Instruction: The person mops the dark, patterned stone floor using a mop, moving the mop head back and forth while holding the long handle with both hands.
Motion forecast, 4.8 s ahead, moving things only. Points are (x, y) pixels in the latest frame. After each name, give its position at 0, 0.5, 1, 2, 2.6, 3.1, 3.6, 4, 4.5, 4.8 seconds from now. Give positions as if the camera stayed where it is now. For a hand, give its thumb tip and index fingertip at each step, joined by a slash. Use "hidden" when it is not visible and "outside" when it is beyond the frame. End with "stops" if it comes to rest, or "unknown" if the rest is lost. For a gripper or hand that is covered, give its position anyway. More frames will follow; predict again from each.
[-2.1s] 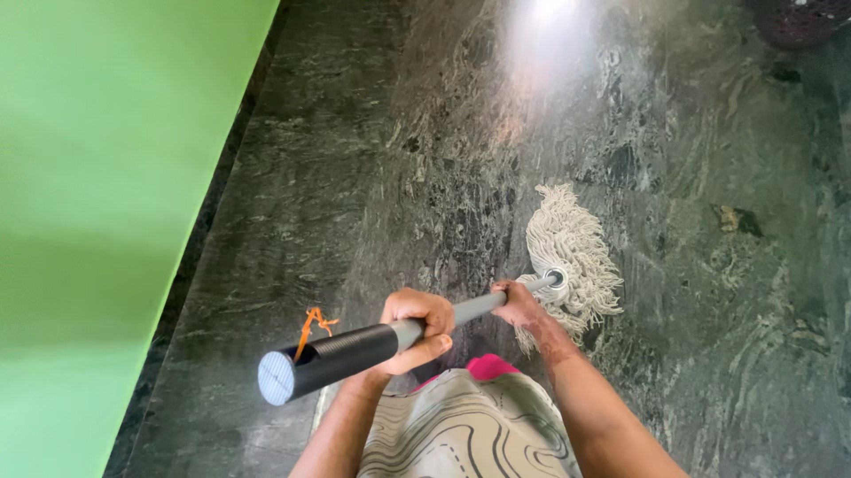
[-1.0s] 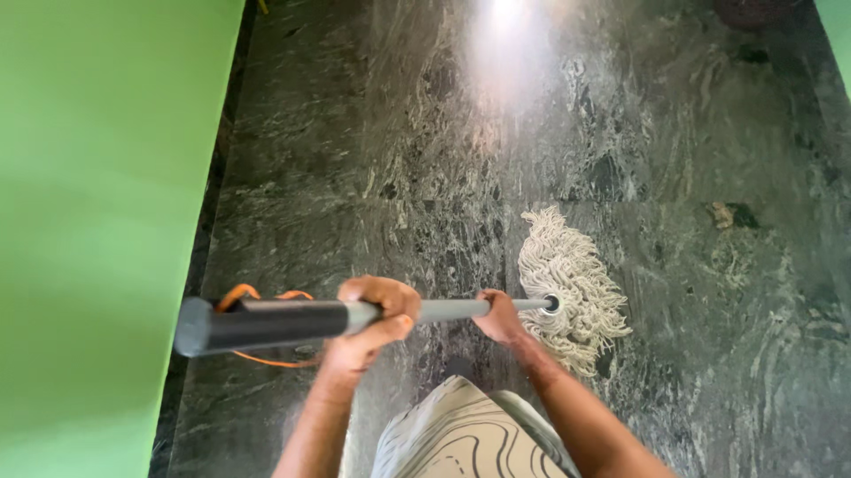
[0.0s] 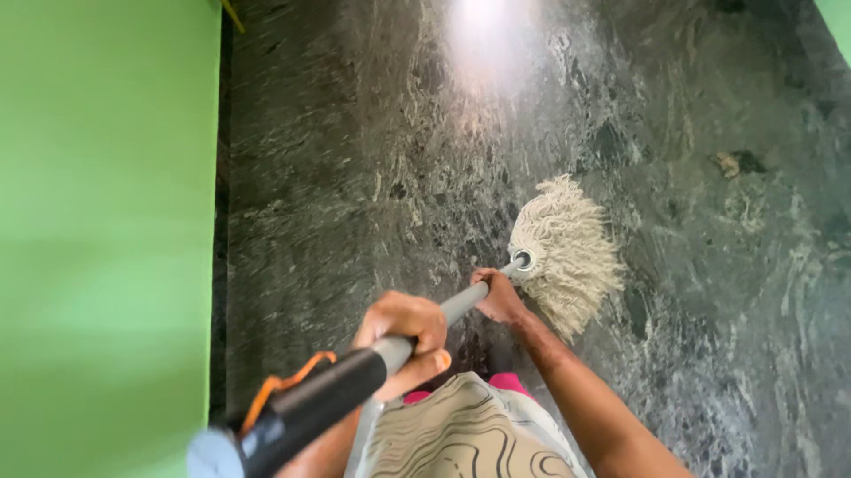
string mop with grey handle: (471, 296) (477, 314) (427, 307) (391, 291) (358, 307) (323, 320) (341, 324) (347, 331) (292, 332) (212, 335)
left hand: (444, 358)/(407, 354) (418, 299)/(390, 303) (322, 306)/(294, 308) (314, 359)/(285, 361) (234, 334)/(217, 324) (206, 418)/(172, 422) (223, 388)/(203, 382) (238, 399)/(209, 393) (126, 403)/(97, 402) outside
right hand: (473, 298)/(476, 292) (478, 316)/(484, 302) (435, 309)/(444, 309) (406, 289)/(409, 286) (390, 309)/(396, 305) (364, 307)/(364, 305) (370, 321)/(374, 314) (376, 327)/(378, 317) (327, 320)/(344, 326) (267, 317)/(280, 319)

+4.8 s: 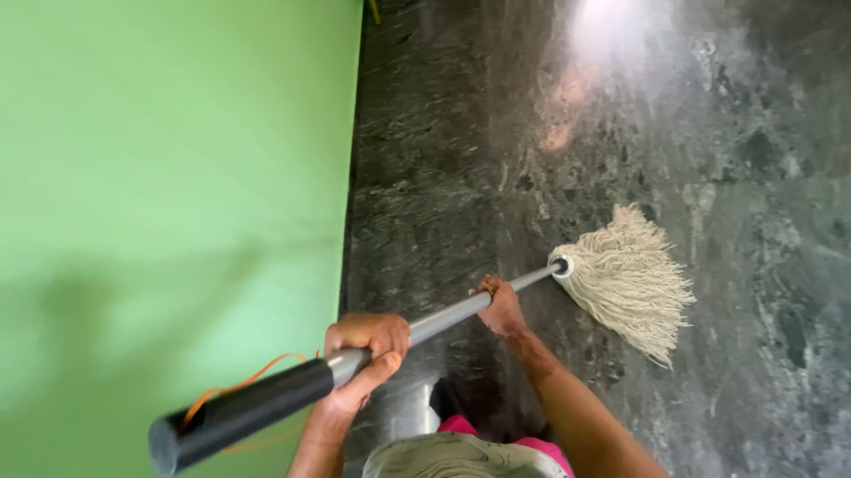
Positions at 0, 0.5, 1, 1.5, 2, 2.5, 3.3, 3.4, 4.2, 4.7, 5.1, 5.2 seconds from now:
string mop with grey handle: (473, 304) (375, 322) (374, 333) (435, 351) (546, 356) (486, 387) (330, 439) (333, 430) (483, 360) (582, 358) (576, 337) (553, 337)
left hand: (398, 360)/(367, 369) (280, 427)/(242, 448) (271, 402)/(256, 417) (286, 401)/(284, 407) (521, 409)/(490, 417) outside outside outside (385, 421)/(372, 426) outside (622, 432)/(575, 433) (566, 417)/(529, 413)
right hand: (472, 294)/(484, 298) (377, 309)/(388, 311) (391, 329)/(391, 323) (446, 351)/(444, 329) (538, 349)/(538, 342) (493, 353)/(501, 354) (362, 400)/(366, 399) (363, 397)/(367, 393) (484, 359)/(479, 345) (553, 337)/(561, 343) (555, 325)/(562, 326) (536, 326)/(536, 323)

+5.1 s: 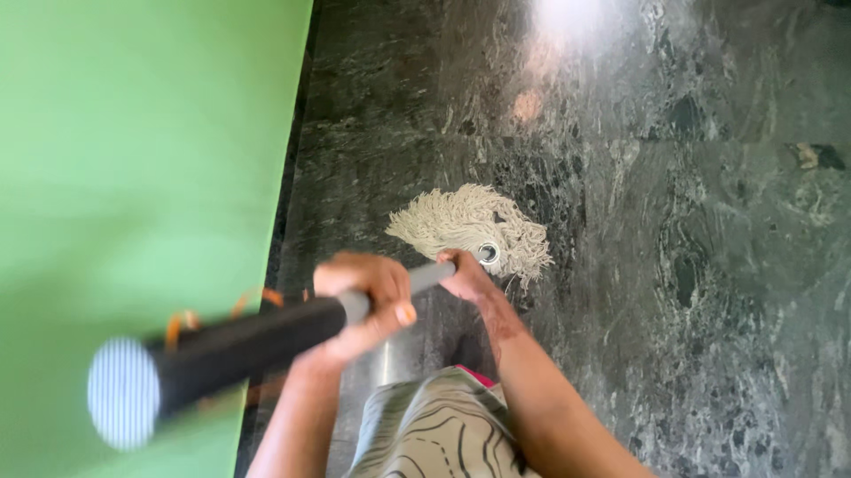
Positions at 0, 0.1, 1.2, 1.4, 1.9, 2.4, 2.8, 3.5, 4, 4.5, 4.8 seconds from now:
string mop with grey handle: (436, 272) (416, 272) (533, 338) (543, 332) (545, 336) (502, 318) (426, 302) (527, 333) (584, 274) (575, 220) (502, 145)
left hand: (416, 318)/(378, 323) (372, 307)/(342, 307) (592, 449)/(552, 443) (623, 444)/(577, 441) (630, 445)/(583, 436) (498, 408)/(464, 409) (313, 314)/(305, 326) (537, 419)/(516, 409) (635, 219)/(614, 225) (641, 138)/(615, 137) (391, 92)/(369, 99)
right hand: (439, 278)/(444, 279) (421, 278)/(421, 275) (508, 319)/(517, 319) (516, 312)/(525, 314) (514, 320)/(519, 322) (492, 310)/(499, 306) (432, 305)/(435, 297) (510, 315)/(516, 311) (546, 274)/(566, 262) (540, 226)/(558, 222) (472, 167)/(475, 144)

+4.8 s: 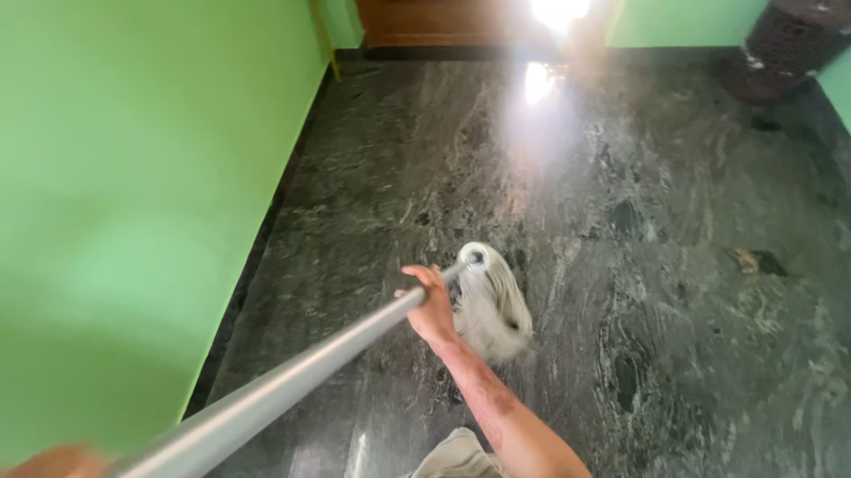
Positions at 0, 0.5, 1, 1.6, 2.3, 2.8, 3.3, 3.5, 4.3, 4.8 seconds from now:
string mop with grey handle: (407, 303) (356, 333) (370, 341) (309, 352) (403, 421) (460, 446) (562, 461) (590, 465) outside (726, 470)
left hand: (197, 334)/(174, 339) (326, 371)/(302, 398) (369, 452)/(342, 446) (135, 463)/outside outside outside outside outside outside outside
right hand: (401, 296)/(405, 273) (363, 329)/(360, 321) (375, 334)/(382, 326) (342, 345)/(336, 333) (428, 409)/(425, 395) (472, 433)/(472, 422) (554, 450)/(544, 433) (581, 458)/(571, 439) (644, 477)/(640, 463) (676, 453)/(666, 437)

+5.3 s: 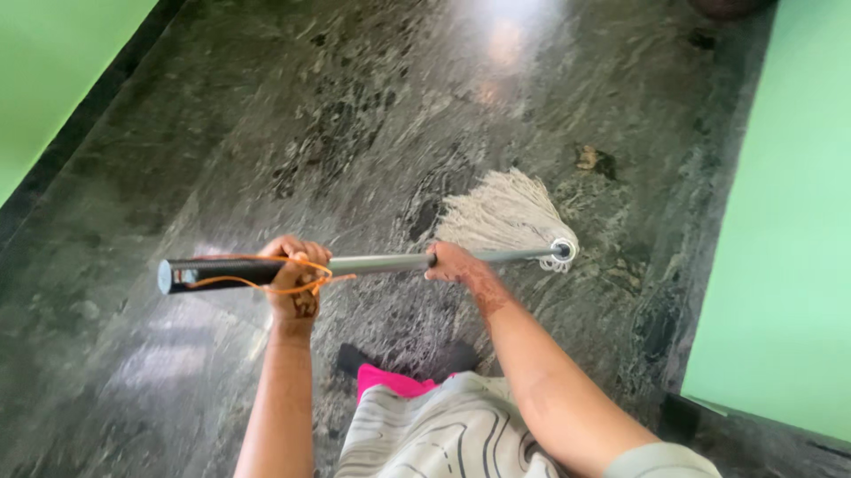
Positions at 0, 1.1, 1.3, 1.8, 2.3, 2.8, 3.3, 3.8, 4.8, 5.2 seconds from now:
string mop with grey handle: (418, 262) (579, 338) (573, 331) (467, 273) (370, 215) (306, 160) (270, 105) (197, 66) outside outside
left hand: (301, 255)/(295, 262) (547, 343)/(535, 337) (525, 344)/(514, 332) (344, 282)/(334, 271) (195, 179)/(191, 173) (99, 99)/(98, 103) (54, 16)/(55, 23) outside outside outside
right hand: (429, 277)/(432, 262) (571, 348)/(578, 342) (562, 338)/(566, 325) (483, 287)/(490, 270) (411, 238)/(421, 237) (359, 198)/(366, 200) (331, 156)/(341, 158) (283, 122)/(286, 127) outside (29, 169)/(27, 159)

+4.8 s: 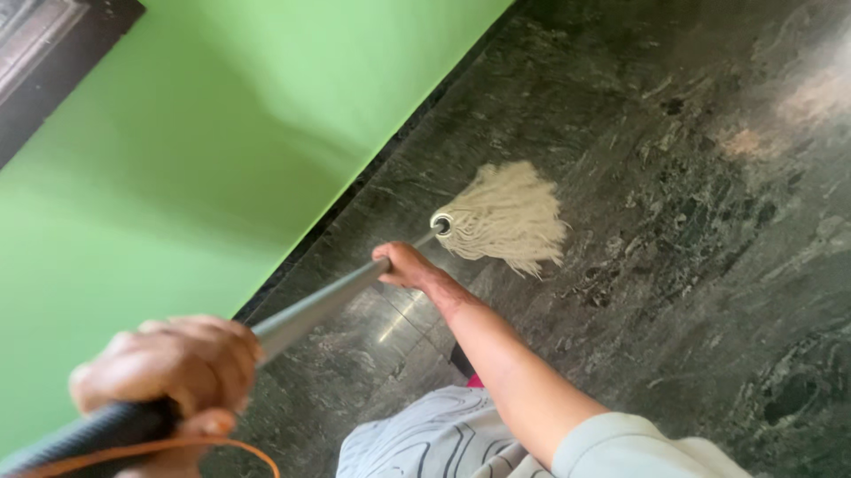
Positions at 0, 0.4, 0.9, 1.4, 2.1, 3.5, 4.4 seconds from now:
string mop with grey handle: (372, 272) (411, 332) (600, 368) outside outside outside outside
left hand: (232, 403)/(200, 421) (145, 373)/(150, 387) (454, 329)/(446, 335) outside outside outside outside
right hand: (380, 275)/(382, 268) (409, 338)/(407, 321) (575, 372)/(576, 344) outside outside outside outside

